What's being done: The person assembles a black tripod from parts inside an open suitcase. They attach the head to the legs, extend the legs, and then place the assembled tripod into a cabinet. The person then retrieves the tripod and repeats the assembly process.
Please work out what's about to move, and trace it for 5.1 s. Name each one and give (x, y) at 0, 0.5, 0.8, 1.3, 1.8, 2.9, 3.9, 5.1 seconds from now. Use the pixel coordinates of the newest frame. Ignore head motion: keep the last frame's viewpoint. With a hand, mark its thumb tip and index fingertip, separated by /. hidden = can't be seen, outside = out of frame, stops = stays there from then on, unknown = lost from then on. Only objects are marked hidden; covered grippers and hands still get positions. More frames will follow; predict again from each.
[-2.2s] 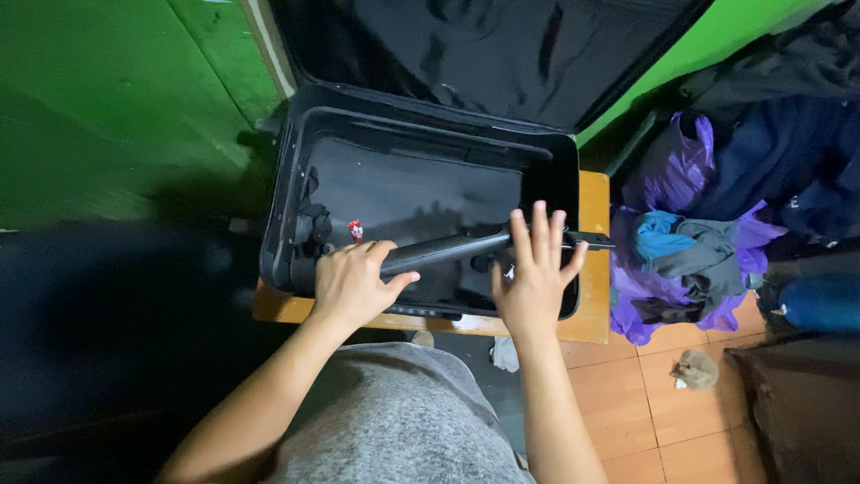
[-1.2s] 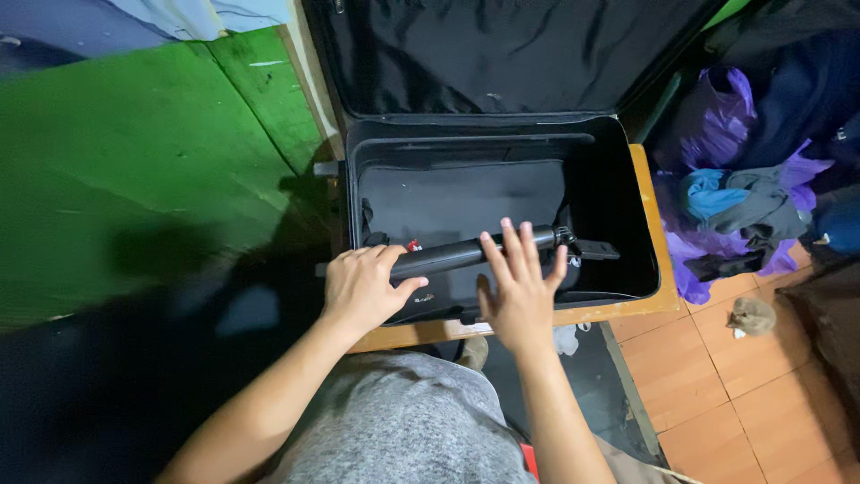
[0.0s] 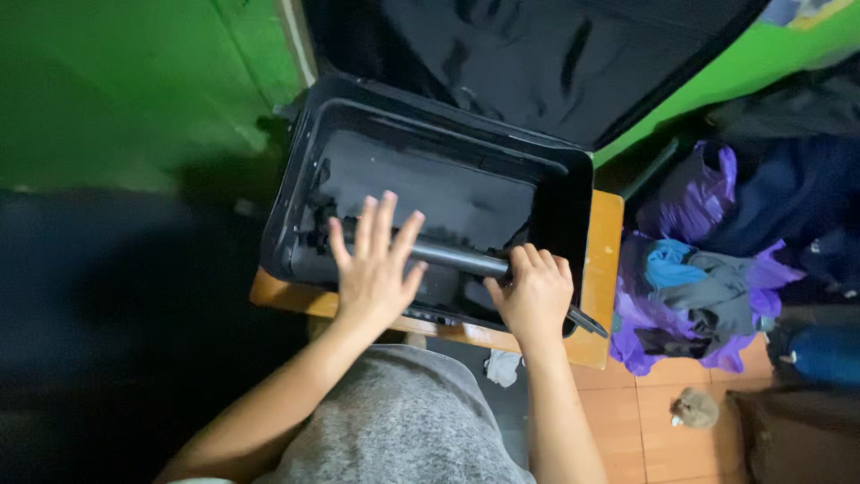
black folding tripod (selfie stick): (464, 259) (458, 258) (465, 253) (442, 224) (425, 233) (466, 240) (482, 242) (421, 233)
left hand: (424, 264)/(415, 211) (393, 267)/(390, 231) (399, 280)/(384, 251) (372, 263)/(363, 257) (340, 254)/(338, 237) (431, 250)/(444, 201) (434, 261)/(419, 231) (355, 262)/(339, 251)
right hand: (489, 280)/(512, 268) (488, 271)/(500, 258) (467, 265)/(474, 234) (422, 257)/(445, 204) (441, 248)/(445, 215) (467, 259)/(494, 244) (504, 255)/(516, 219) (384, 274)/(384, 224)

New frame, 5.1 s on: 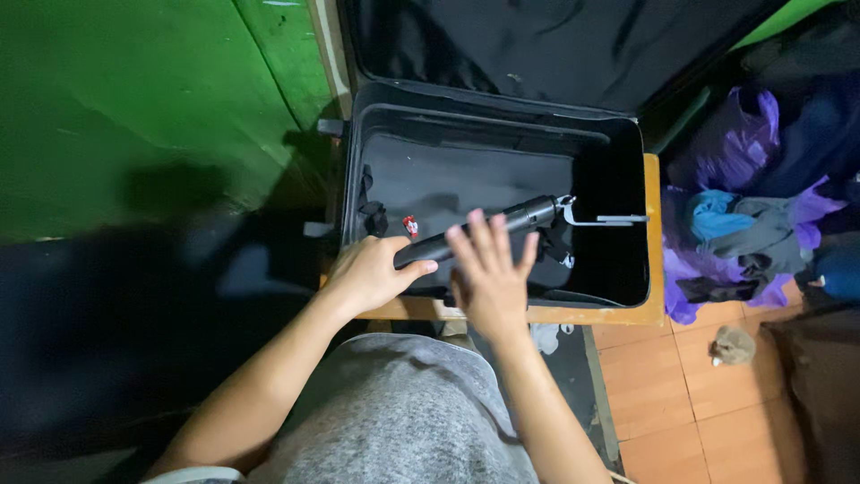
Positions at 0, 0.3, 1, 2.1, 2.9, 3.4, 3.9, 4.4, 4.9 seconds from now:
black folding tripod (selfie stick): (492, 229) (483, 231) (490, 249) (557, 261) (516, 237) (471, 222) (464, 204) (479, 196) (490, 230)
left hand: (435, 268)/(411, 259) (423, 271)/(400, 258) (448, 270)/(463, 228) (496, 276)/(486, 248) (470, 275)/(440, 249) (410, 258)/(382, 227) (408, 246)/(372, 220) (433, 244)/(400, 234) (447, 267)/(433, 257)
right hand: (455, 272)/(454, 225) (433, 274)/(449, 223) (494, 265)/(507, 238) (566, 279)/(576, 251) (527, 264)/(543, 209) (542, 228)/(575, 172) (543, 216)/(583, 173) (538, 238)/(578, 189) (565, 223)/(576, 187)

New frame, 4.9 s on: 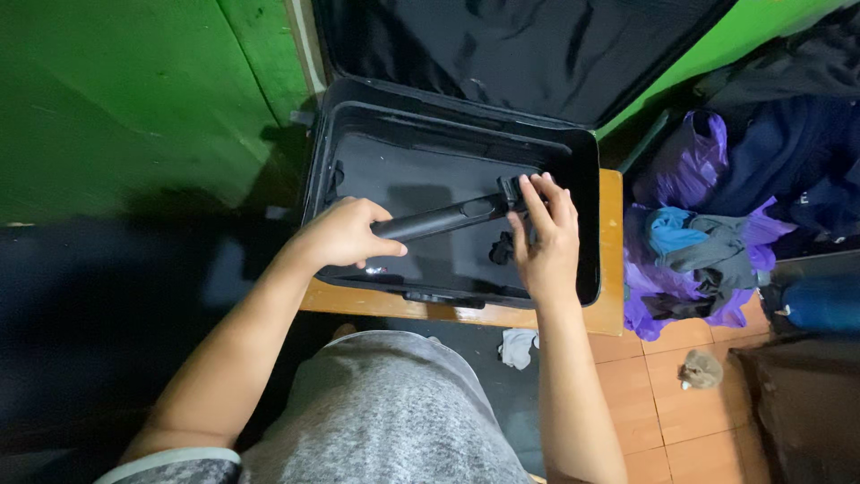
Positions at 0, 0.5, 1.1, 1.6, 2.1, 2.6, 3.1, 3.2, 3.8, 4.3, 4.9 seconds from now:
black folding tripod (selfie stick): (443, 219) (461, 197) (473, 195) (450, 175) (466, 186) (466, 177) (473, 174) (477, 177) (455, 201) (459, 188) (437, 192)
left hand: (400, 253)/(388, 245) (425, 244)/(412, 212) (416, 246)/(420, 211) (412, 216)/(413, 173) (426, 206)/(433, 218) (447, 234)/(444, 240) (456, 266)/(445, 250) (458, 271)/(439, 249) (454, 152)/(454, 149) (462, 155)/(464, 154) (435, 213)/(436, 210)
right hand: (514, 215)/(523, 180) (507, 209)/(532, 166) (482, 188)/(580, 163) (469, 215)/(477, 156) (461, 203)/(448, 175) (470, 211)/(485, 145) (468, 204)/(496, 153) (469, 200)/(497, 157) (449, 231)/(463, 175) (444, 221)/(475, 173) (465, 224)/(465, 160)

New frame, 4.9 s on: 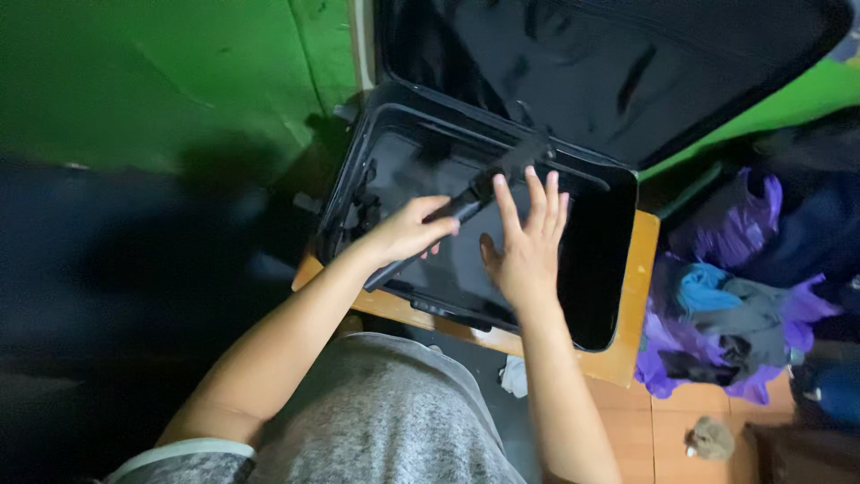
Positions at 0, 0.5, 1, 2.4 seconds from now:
black folding tripod (selfie stick): (464, 206) (418, 220) (363, 184) (146, 97)
left hand: (457, 226)/(459, 223) (402, 258)/(402, 218) (346, 218)/(346, 179) (115, 131)/(83, 79)
right hand: (485, 244)/(496, 180) (446, 217)/(444, 176) (413, 189)/(393, 143) (216, 89)/(171, 47)

